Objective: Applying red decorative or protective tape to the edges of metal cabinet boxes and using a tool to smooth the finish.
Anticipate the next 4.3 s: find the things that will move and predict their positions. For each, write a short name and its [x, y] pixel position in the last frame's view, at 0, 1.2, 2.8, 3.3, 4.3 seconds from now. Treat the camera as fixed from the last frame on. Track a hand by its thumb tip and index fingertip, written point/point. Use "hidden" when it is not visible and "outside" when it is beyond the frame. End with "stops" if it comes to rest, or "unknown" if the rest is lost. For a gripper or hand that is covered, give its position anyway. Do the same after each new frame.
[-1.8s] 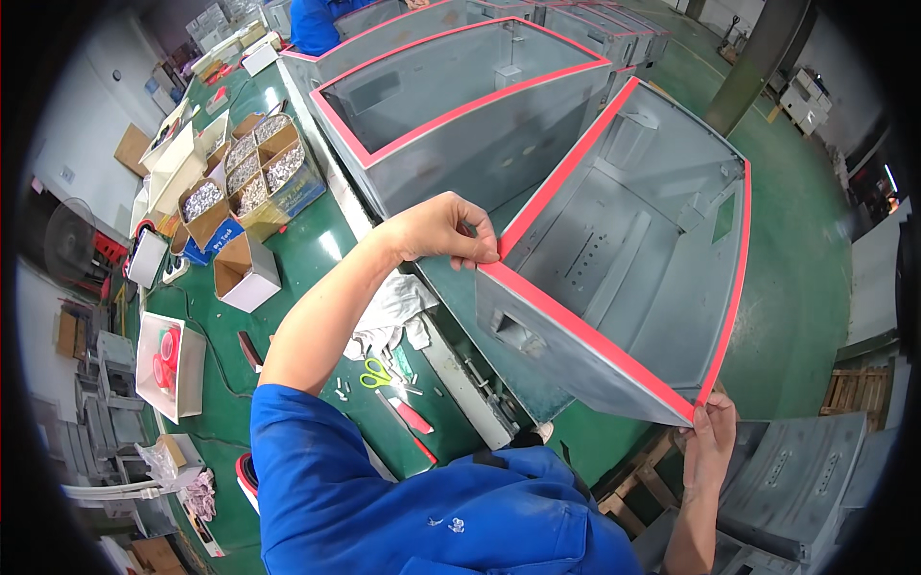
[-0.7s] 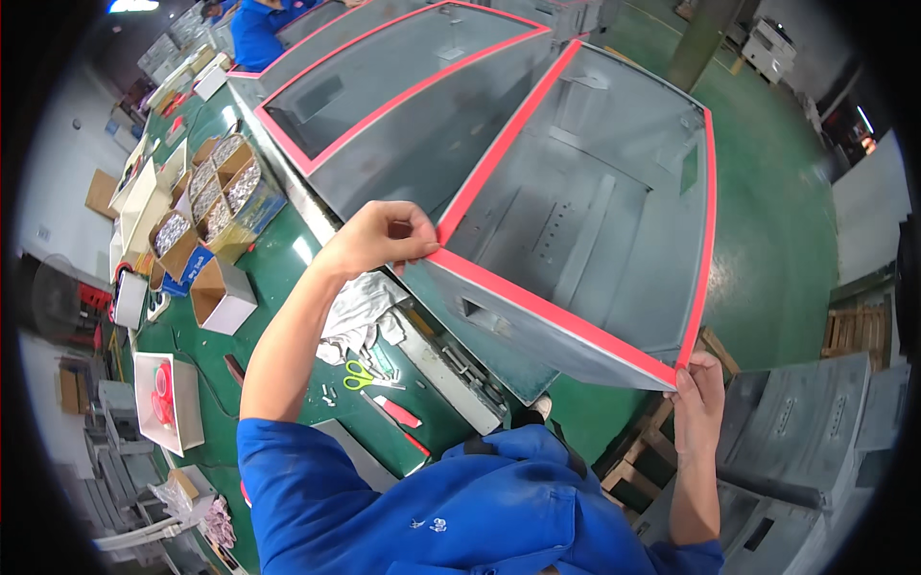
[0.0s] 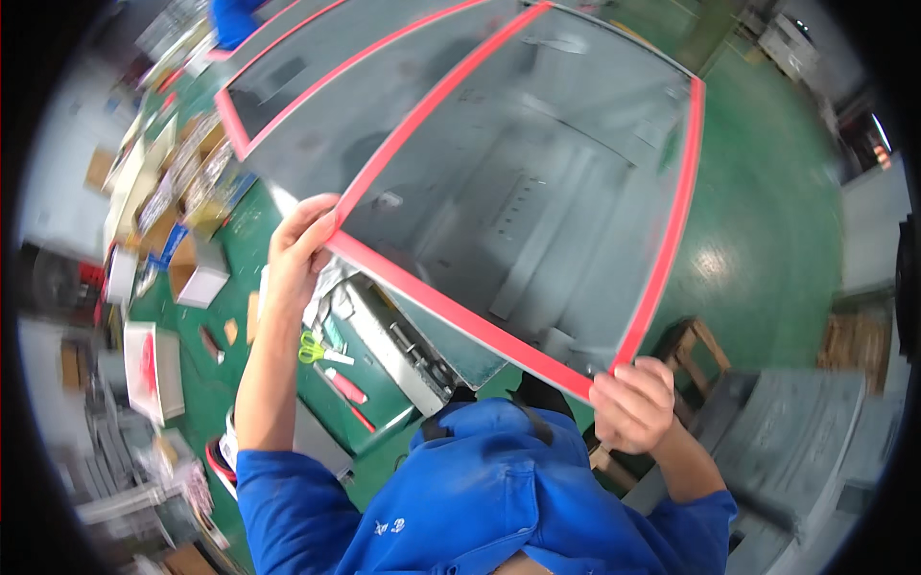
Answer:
gray metal cabinet box: [525, 208] [544, 195] [545, 195] [459, 220] [459, 220]
long red tape strip: [460, 316] [458, 310] [465, 318] [409, 281] [409, 281]
left hand: [331, 217]/[335, 200] [409, 359]/[395, 332] [472, 351]/[469, 314] [340, 277]/[326, 228] [593, 404]/[598, 385]
right hand: [603, 399]/[597, 395] [391, 253]/[374, 261] [395, 246]/[380, 252] [489, 187]/[453, 202] [489, 418]/[426, 397]

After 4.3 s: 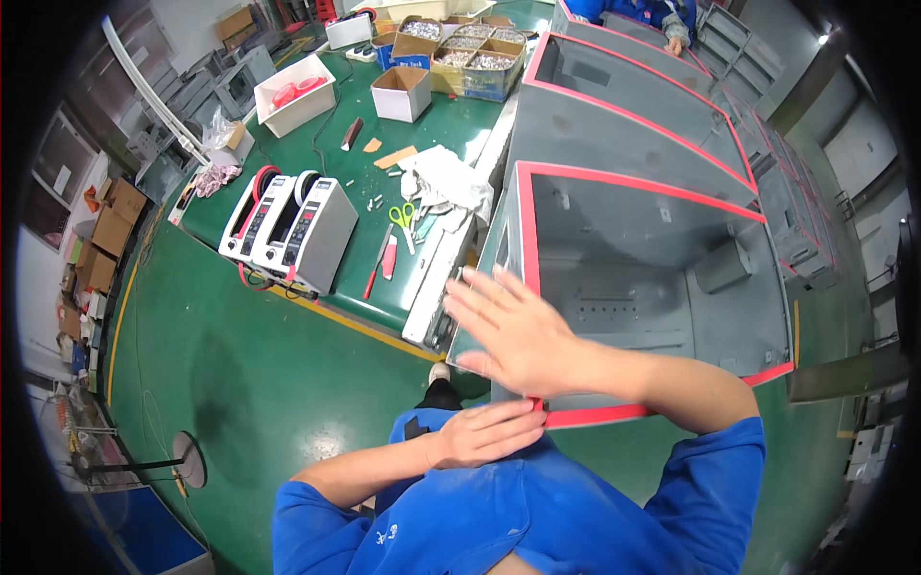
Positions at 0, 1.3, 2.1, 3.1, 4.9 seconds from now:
black tape spool hub: [308, 185] [308, 185] [308, 185] [316, 192] [254, 154]
empty white tape core: [304, 184] [304, 184] [304, 184] [316, 190] [269, 160]
left hand: [514, 439]/[536, 428] [420, 348]/[407, 313] [309, 349]/[310, 338] [296, 235]/[298, 211] [271, 149]/[286, 149]
right hand: [469, 351]/[460, 294] [476, 373]/[503, 287] [465, 390]/[500, 350] [319, 217]/[327, 165] [253, 156]/[278, 154]

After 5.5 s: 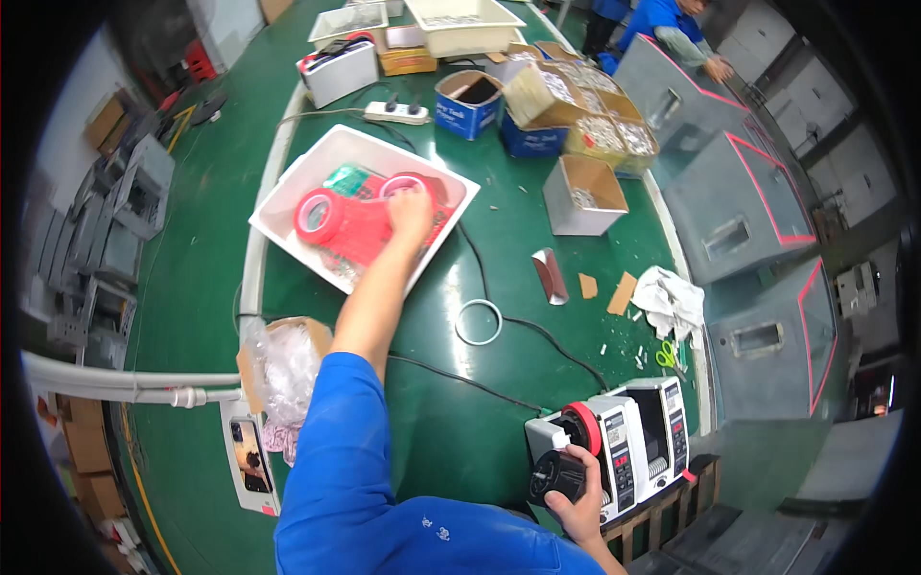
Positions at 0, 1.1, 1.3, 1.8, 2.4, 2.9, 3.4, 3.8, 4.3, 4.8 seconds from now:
black tape spool hub: [557, 477] [725, 419] [692, 414] [712, 425] [696, 436] [610, 433] [612, 490] [576, 485] [592, 496] [592, 488]
thin red tape roll: [406, 190] [754, 397] [718, 395] [708, 398] stops
full red tape roll: hidden [460, 222] [460, 222] [415, 203] [476, 205] [607, 474] [594, 525] [584, 548] [607, 550] [612, 535]
left hand: [419, 200]/[415, 194] [600, 417]/[613, 405] [560, 415]/[571, 406] [442, 235]/[444, 223] [466, 217]/[469, 205] [572, 457]/[586, 400] [579, 517]/[587, 452] [547, 522]/[564, 449] [574, 544]/[587, 471] [585, 542]/[597, 475]
right hand: [541, 496]/[572, 448] [715, 432]/[729, 401] [683, 413]/[704, 387] [706, 424]/[720, 407] [682, 449]/[712, 408] [571, 458]/[646, 409] [565, 522]/[646, 470] [541, 516]/[619, 478] [626, 501]/[642, 455] [623, 480]/[617, 445]

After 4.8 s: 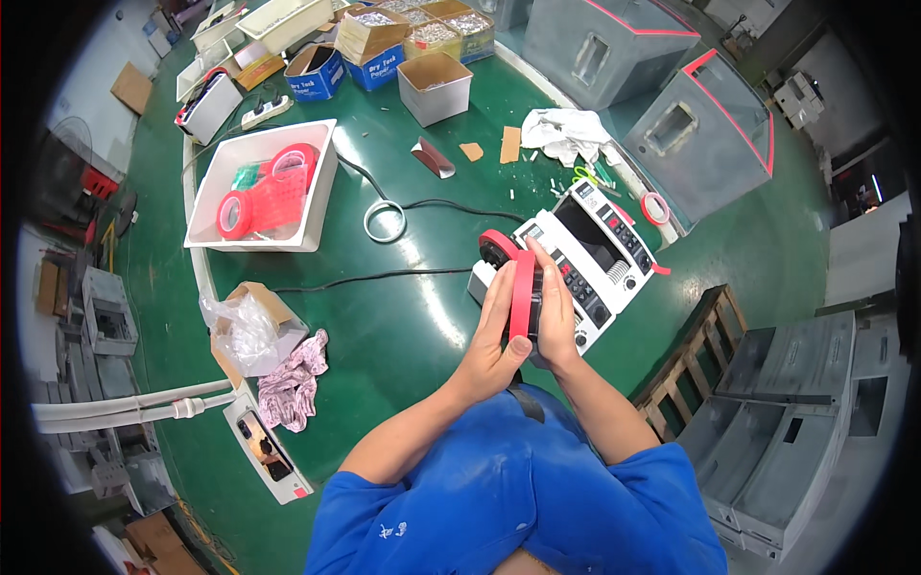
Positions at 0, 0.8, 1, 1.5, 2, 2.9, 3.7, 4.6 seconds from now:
black tape spool hub: [531, 299] [509, 335] [514, 352] [644, 365] [696, 330] [687, 249] [700, 259] [549, 193]
full red tape roll: [521, 298] [519, 327] [523, 343] [659, 360] [706, 325] [703, 237] [718, 241] [551, 192]
left hand: [527, 341]/[508, 268] [465, 292]/[488, 286] [471, 317]/[496, 309] [603, 336]/[617, 324] [661, 298]/[679, 298] [655, 228]/[665, 225] [685, 251]/[675, 243] [531, 143]/[542, 169]
right hand: [551, 271]/[530, 244] [544, 368]/[532, 321] [525, 383]/[542, 342] [654, 394]/[666, 355] [709, 350]/[721, 325] [729, 240]/[732, 228] [723, 162]/[731, 152] [573, 218]/[577, 204]

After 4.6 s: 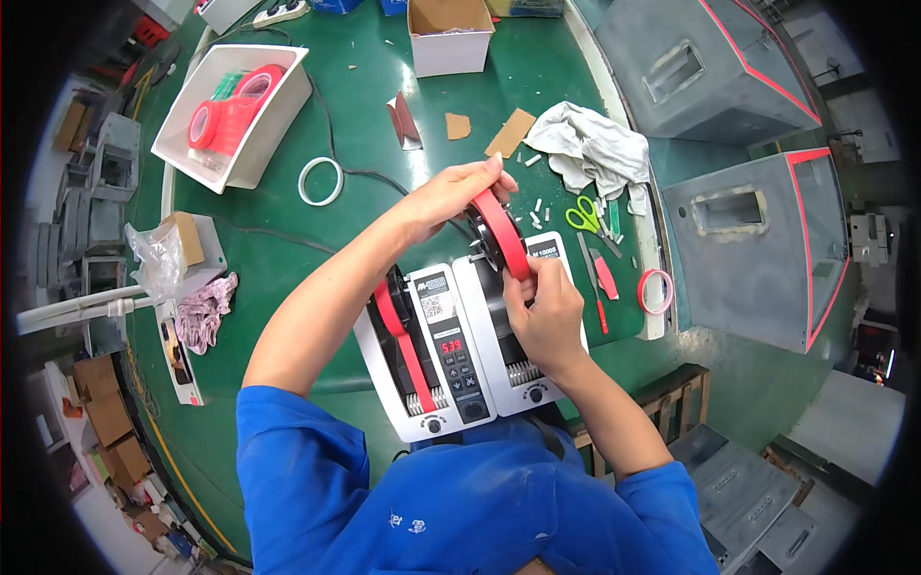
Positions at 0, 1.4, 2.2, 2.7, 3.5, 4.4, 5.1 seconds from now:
black tape spool hub: [492, 237] [495, 260] stops
full red tape roll: [499, 234] [499, 255] [493, 271] [496, 260] stops
left hand: [497, 158]/[510, 195] [490, 222]/[490, 204] [517, 321]/[508, 301] [531, 362]/[519, 351] [510, 359]/[505, 358] [510, 357]/[504, 352] [518, 368]/[517, 361]
right hand: [510, 282]/[523, 268] [522, 280]/[522, 257] [505, 287]/[479, 223] [534, 346]/[528, 335] [526, 347]/[526, 331] [542, 371]/[528, 349] [533, 377]/[522, 346]

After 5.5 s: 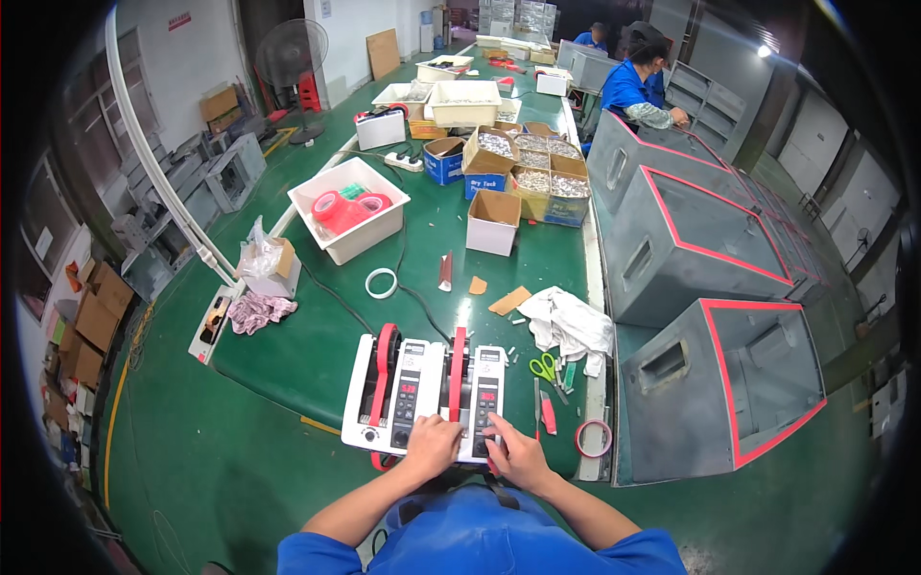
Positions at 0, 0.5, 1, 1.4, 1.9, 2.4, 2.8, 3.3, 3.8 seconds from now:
left hand: [460, 436]/[460, 432] [452, 429]/[450, 429] [435, 434]/[436, 427] [443, 471]/[441, 463] [458, 446]/[460, 448] [450, 461]/[450, 461] [456, 456]/[447, 455] [453, 460]/[441, 459] [453, 462]/[441, 461]
right hand: [490, 444]/[494, 415] [525, 458]/[528, 429] [504, 448]/[497, 417] [487, 454]/[484, 412] [495, 437]/[491, 405] [500, 435]/[489, 405] [507, 430]/[498, 400] [513, 429]/[505, 399] [514, 429]/[507, 399]

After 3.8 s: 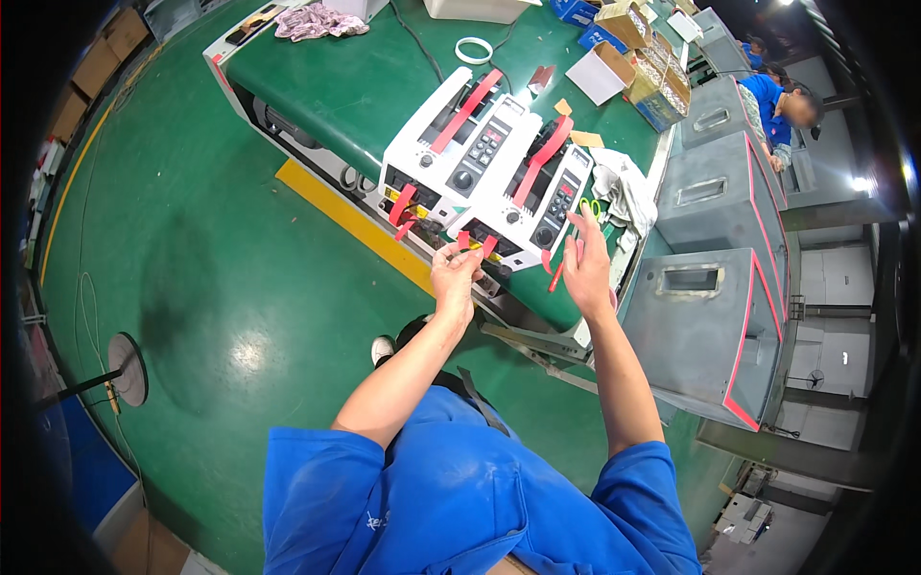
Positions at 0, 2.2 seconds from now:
short red tape piece: [463, 240] [523, 304]
left hand: [478, 250]/[459, 245] [517, 298]/[515, 301]
right hand: [572, 241]/[587, 206] [525, 301]/[523, 314]

